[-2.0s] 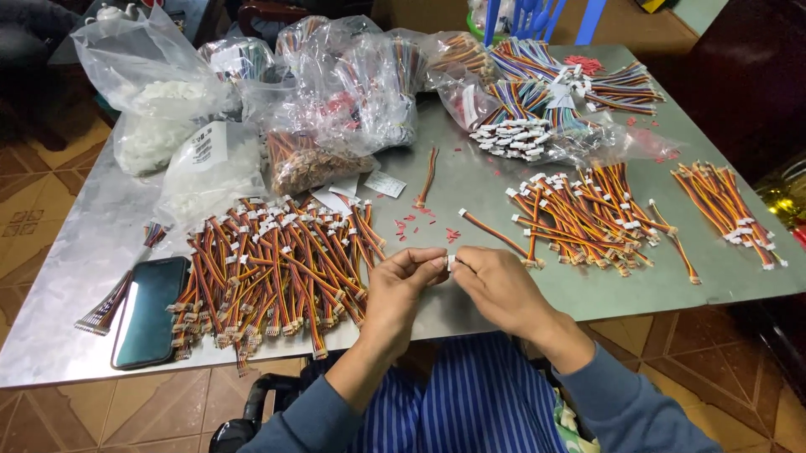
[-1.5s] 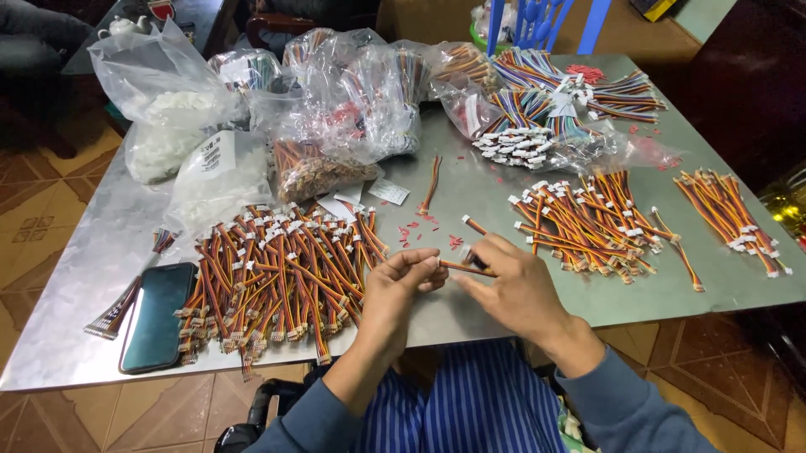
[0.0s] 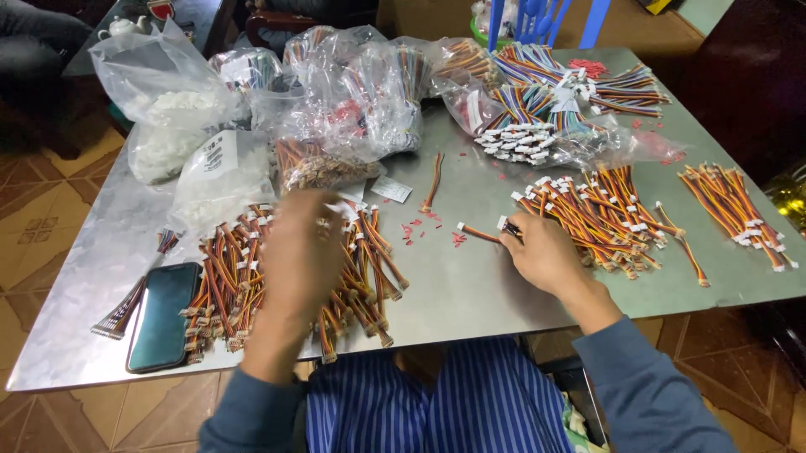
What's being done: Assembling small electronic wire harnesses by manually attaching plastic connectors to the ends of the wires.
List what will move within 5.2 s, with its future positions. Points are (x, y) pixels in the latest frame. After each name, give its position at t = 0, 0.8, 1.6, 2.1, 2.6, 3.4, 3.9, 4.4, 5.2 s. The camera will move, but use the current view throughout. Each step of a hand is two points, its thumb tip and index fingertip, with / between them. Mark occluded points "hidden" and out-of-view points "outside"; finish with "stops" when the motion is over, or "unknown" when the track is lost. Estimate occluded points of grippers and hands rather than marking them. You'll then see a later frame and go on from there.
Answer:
black wire stub tool with white connector: (509, 226) (462, 216) (511, 239) (477, 266) (470, 270) (462, 268) (462, 269) (537, 223) (478, 220)
orange, red and black wire harness: (491, 239) (458, 263) (459, 263) (465, 255) (479, 267) (491, 259) (492, 255) (413, 265) hidden
left hand: (342, 215)/(339, 202) (431, 264)/(436, 261) (424, 261)/(426, 250) (433, 263)/(440, 249) (448, 266)/(447, 257) (445, 264)/(445, 257) (456, 272)/(458, 261) (361, 230)/(373, 217) (433, 272)/(438, 262)
right hand: (502, 241)/(509, 231) (453, 230)/(458, 223) (495, 246)/(484, 239) (468, 267)/(460, 249) (452, 268)/(459, 271) (468, 271)/(484, 291) (462, 272)/(478, 290) (525, 239)/(530, 227) (464, 235)/(467, 231)

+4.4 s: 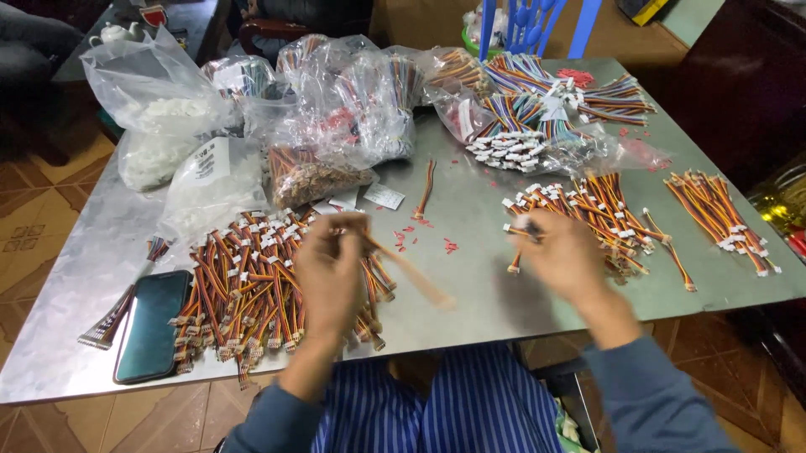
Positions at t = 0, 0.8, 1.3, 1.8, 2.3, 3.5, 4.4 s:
black wire stub tool with white connector: (528, 226) (471, 224) (474, 220) (470, 229) (474, 232) (486, 257) (471, 273)
orange, red and black wire harness: hidden (472, 274) (473, 277) (472, 277) (472, 277) (456, 260) (455, 265)
left hand: (354, 234)/(366, 220) (426, 275)/(431, 266) (433, 278)/(431, 270) (430, 274)/(430, 266) (430, 276)/(432, 269) (426, 265)/(428, 254) (444, 266)/(447, 256)
right hand: (517, 243)/(521, 230) (456, 238)/(460, 235) (467, 234)/(466, 229) (466, 238)/(468, 233) (468, 245)/(468, 236) (459, 261)/(454, 254) (444, 273)/(454, 276)

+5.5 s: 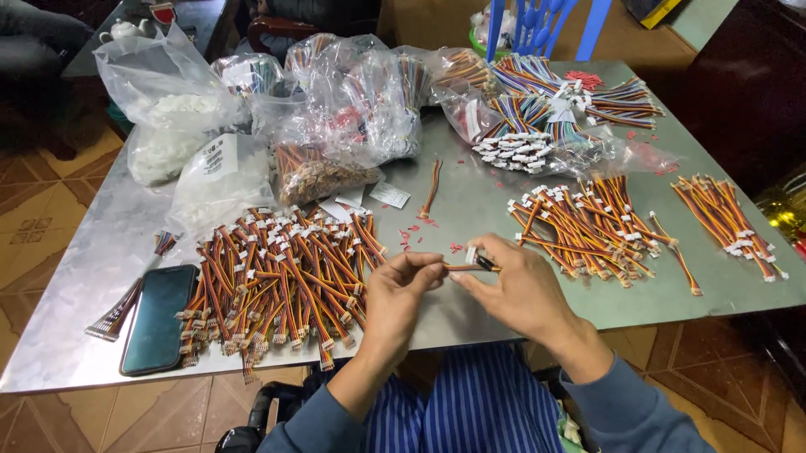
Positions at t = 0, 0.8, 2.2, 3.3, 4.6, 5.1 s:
black wire stub tool with white connector: (479, 258) (533, 264) (531, 243) (498, 229) (525, 241) (480, 269)
left hand: (441, 267)/(441, 256) (430, 289)/(408, 254) (439, 276)/(440, 256) (408, 265)/(414, 263) (418, 264)/(416, 256) (428, 266)/(423, 259)
right hand: (464, 274)/(472, 263) (517, 266)/(529, 285) (519, 252)/(521, 246) (490, 248)/(488, 235) (498, 249)/(493, 235) (461, 275)/(458, 261)

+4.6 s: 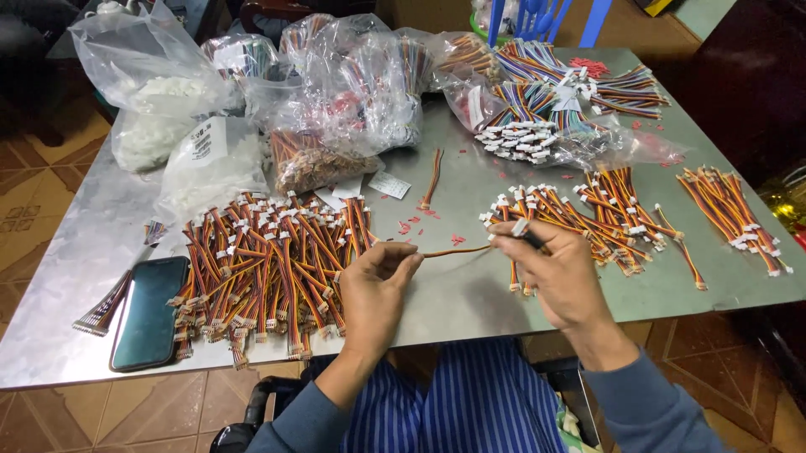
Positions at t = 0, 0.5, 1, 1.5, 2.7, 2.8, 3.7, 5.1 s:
black wire stub tool with white connector: (528, 234) (481, 263) (469, 269) (469, 271) (475, 276) (473, 277) (479, 271) (469, 279)
orange, red and black wire harness: (455, 250) (452, 253) (450, 266) (448, 269) (453, 268) stops
left hand: (418, 257)/(415, 249) (427, 259)/(422, 252) (434, 264)/(435, 257) (433, 262)/(436, 255) (435, 265)/(441, 258) (439, 265)/(443, 258) (444, 266)/(449, 258) (444, 267)/(449, 262)
right hand: (500, 243)/(495, 227) (462, 269)/(459, 254) (454, 263)/(450, 255) (452, 263)/(454, 267) (460, 268)/(450, 254) (462, 268)/(451, 257) (450, 271)/(453, 266) (452, 274)/(445, 260)

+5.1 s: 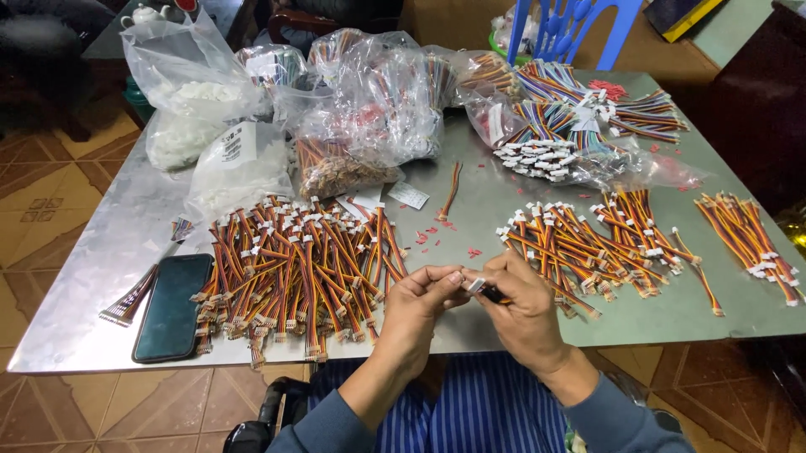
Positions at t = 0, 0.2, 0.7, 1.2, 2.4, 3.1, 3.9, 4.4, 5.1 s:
left hand: (459, 277)/(464, 272) (458, 277)/(466, 273) (456, 276)/(459, 272) (461, 275)/(465, 271) (457, 275)/(460, 271) (460, 277)/(463, 272) (462, 279)/(465, 273) (454, 272)/(460, 271) (459, 278)/(465, 291)
right hand: (468, 284)/(461, 269) (465, 287)/(462, 268) (468, 285)/(464, 273) (465, 285)/(459, 275) (467, 288)/(464, 274) (462, 286)/(468, 282) (461, 288)/(466, 280) (461, 285)/(459, 274) (463, 293)/(477, 292)

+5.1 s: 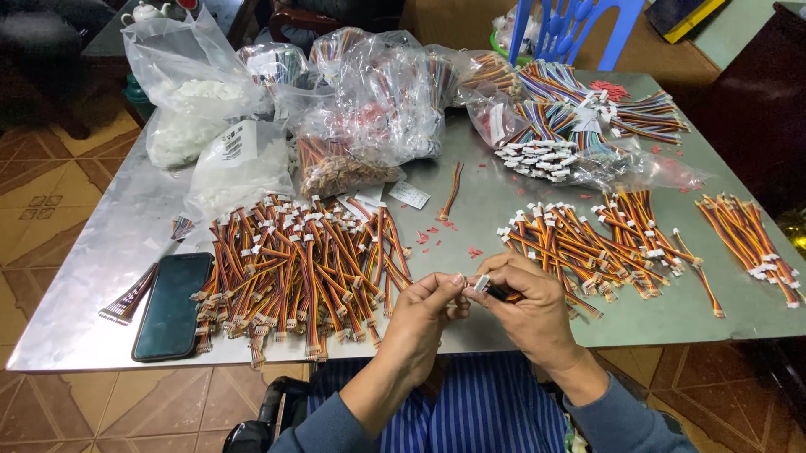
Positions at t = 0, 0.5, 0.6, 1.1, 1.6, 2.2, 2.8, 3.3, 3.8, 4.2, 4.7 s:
black wire stub tool with white connector: (491, 287) (498, 267) (498, 267) (470, 285) (492, 266) (519, 272) (557, 264) (469, 242) (426, 249) (434, 247) (523, 268)
orange, red and black wire harness: (471, 283) (477, 274) (477, 274) (492, 266) (461, 266) hidden hidden hidden hidden hidden hidden
orange, red and black wire harness: hidden hidden hidden hidden hidden hidden hidden (452, 279) (432, 272) (445, 275) (465, 270)
left hand: (460, 277)/(466, 291) (451, 269)/(455, 288) (448, 268)/(455, 284) (456, 274)/(459, 290) (430, 257)/(438, 271) (347, 221)/(352, 207) (380, 282)/(385, 275) (415, 281)/(420, 277) (405, 275)/(412, 264) (413, 281)/(418, 272) (431, 275)/(432, 266)
right hand: (465, 292)/(478, 291) (478, 289)/(477, 256) (497, 268)/(494, 277) (466, 286)/(489, 306) (472, 277)/(482, 272) (505, 283)/(510, 283) (552, 273)/(553, 270) (454, 264)/(456, 253) (430, 259)/(430, 250) (453, 253)/(431, 239) (487, 274)/(488, 261)

